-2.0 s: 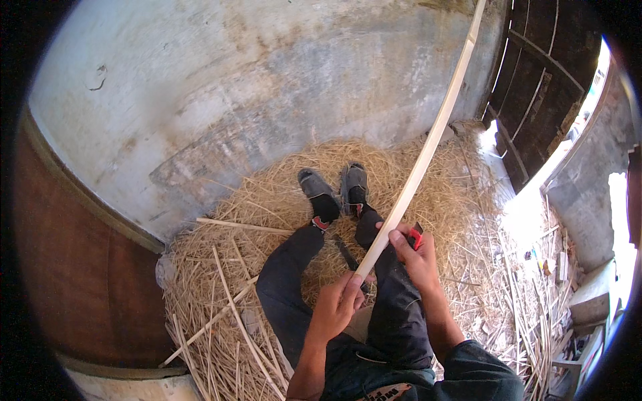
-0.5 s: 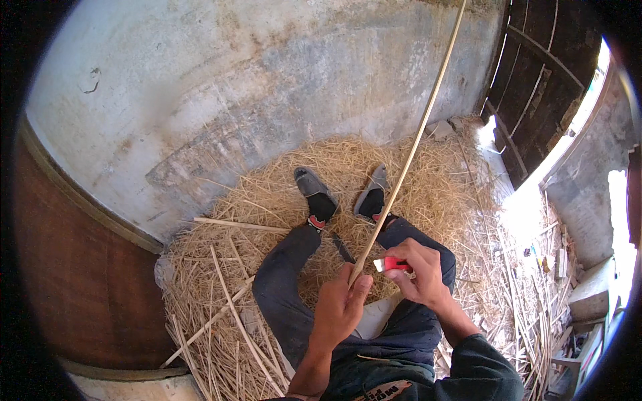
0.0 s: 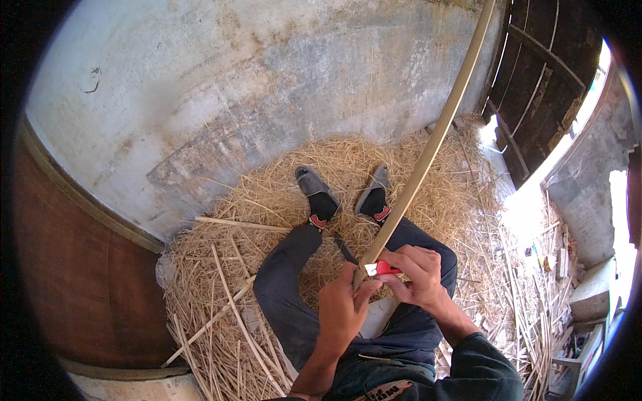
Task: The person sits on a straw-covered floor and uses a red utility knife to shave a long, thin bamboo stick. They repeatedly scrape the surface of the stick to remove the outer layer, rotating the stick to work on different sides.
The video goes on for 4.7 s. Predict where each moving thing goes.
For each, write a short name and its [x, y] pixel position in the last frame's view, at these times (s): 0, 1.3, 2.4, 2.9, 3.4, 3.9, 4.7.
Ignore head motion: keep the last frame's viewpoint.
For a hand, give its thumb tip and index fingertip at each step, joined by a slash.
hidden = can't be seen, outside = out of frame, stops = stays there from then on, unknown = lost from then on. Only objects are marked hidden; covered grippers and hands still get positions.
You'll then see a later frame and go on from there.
long thin bamboo stick: [435, 140] [432, 137] [429, 139] [434, 141] [433, 159] [433, 166] [422, 192]
red utility knife: [386, 268] [379, 268] [378, 273] [377, 272] [418, 228] [412, 231] [464, 151]
left hand: [376, 276]/[361, 276] [364, 278]/[354, 284] [368, 280]/[354, 284] [366, 282]/[351, 287] [358, 297]/[346, 303] [351, 302]/[337, 307] [330, 322]/[319, 325]
right hand: [377, 279]/[381, 257] [372, 276]/[378, 258] [371, 282]/[374, 262] [374, 277]/[377, 260] [407, 231]/[413, 221] [404, 236]/[409, 226] [461, 151]/[464, 145]

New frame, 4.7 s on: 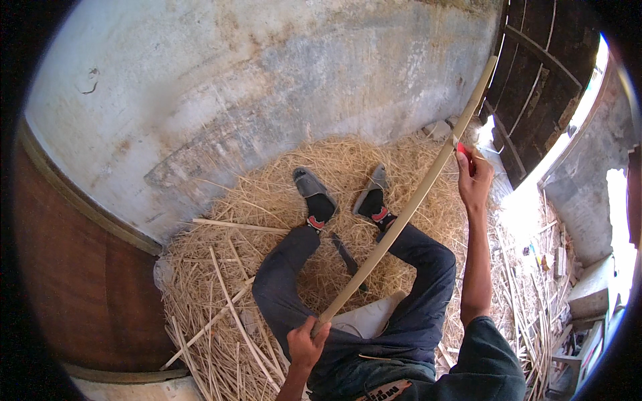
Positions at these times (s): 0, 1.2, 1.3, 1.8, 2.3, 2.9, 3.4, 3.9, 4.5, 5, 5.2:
long thin bamboo stick: [420, 192] [304, 191] [307, 174] [397, 141] [411, 140] [421, 135] [419, 145] [404, 146] [404, 145] [400, 148] [397, 147]
red utility knife: [462, 151] [478, 193] [453, 205] [388, 251] [373, 271] [376, 264] [406, 214] [393, 213] [398, 204] [443, 186] [420, 208]
left hand: [330, 323]/[318, 326] [277, 319]/[280, 331] [282, 313]/[288, 327] [343, 285]/[349, 299] [369, 278]/[360, 281] [366, 280]/[355, 285] [360, 294]/[352, 301] [350, 297]/[343, 305] [349, 305]/[341, 312] [339, 311]/[340, 327] [339, 306]/[343, 325]
right hand: [459, 152]/[462, 146] [475, 193]/[480, 193] [448, 209]/[453, 205] [377, 260]/[380, 243] [368, 279]/[370, 261] [376, 266]/[380, 251] [398, 222]/[403, 210] [389, 220]/[393, 206] [410, 196]/[412, 187] [436, 188]/[426, 183] [402, 209]/[395, 198]

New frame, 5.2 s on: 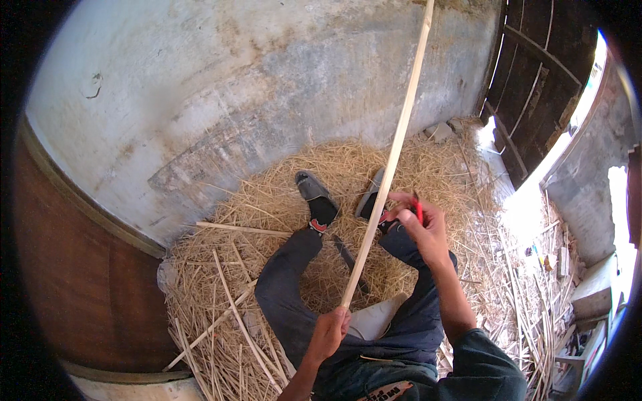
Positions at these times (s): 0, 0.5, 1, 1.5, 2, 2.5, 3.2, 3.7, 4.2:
long thin bamboo stick: [396, 150] [394, 160] [411, 148] [415, 147] [426, 192] [424, 195] [426, 199] [414, 199] [399, 192]
red utility knife: [418, 210] [405, 223] [404, 239] [396, 237] [451, 172] [453, 162] [465, 154] [463, 175] [470, 170]
left hand: [340, 307]/[344, 326] [352, 287]/[361, 273] [365, 265]/[366, 290] [369, 271]/[368, 279] [363, 310]/[361, 321] [355, 313]/[352, 325] [345, 321]/[344, 337] [329, 313]/[320, 311] [315, 310]/[303, 312]
right hand: [401, 210]/[394, 200] [378, 230]/[380, 223] [391, 248]/[398, 231] [385, 249]/[392, 231] [444, 169]/[448, 167] [448, 162]/[450, 156] [459, 151]/[462, 146] [447, 177]/[445, 171] [465, 153]/[454, 145]

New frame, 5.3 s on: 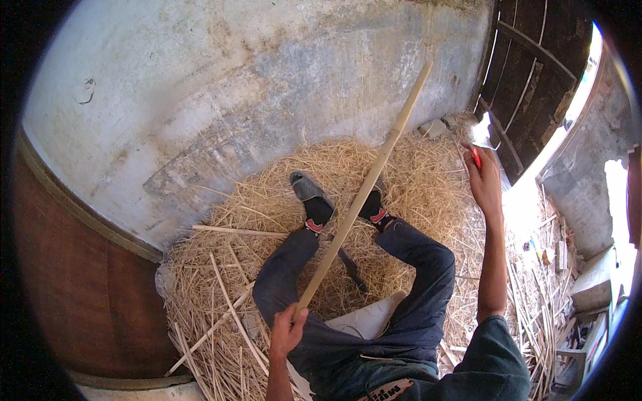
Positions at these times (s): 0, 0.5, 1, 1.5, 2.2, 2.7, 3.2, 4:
long thin bamboo stick: [367, 186] [390, 156] [411, 164] [419, 156] [410, 143] [405, 142] [409, 142] [416, 167]
red utility knife: [475, 157] [443, 206] [413, 245] [418, 237] [380, 261] [377, 261] [379, 259] [419, 189]
left hand: [306, 309]/[304, 314] [333, 290]/[352, 302] [353, 281]/[379, 301] [356, 286]/[369, 298] [360, 275]/[366, 283] [364, 276]/[363, 278] [363, 278]/[361, 281] [359, 305]/[355, 309]
right hand: [468, 155]/[467, 146] [432, 194]/[421, 186] [378, 250]/[376, 237] [383, 238]/[383, 226] [375, 271]/[378, 252] [374, 270]/[376, 251] [376, 266]/[378, 250] [417, 194]/[419, 184]

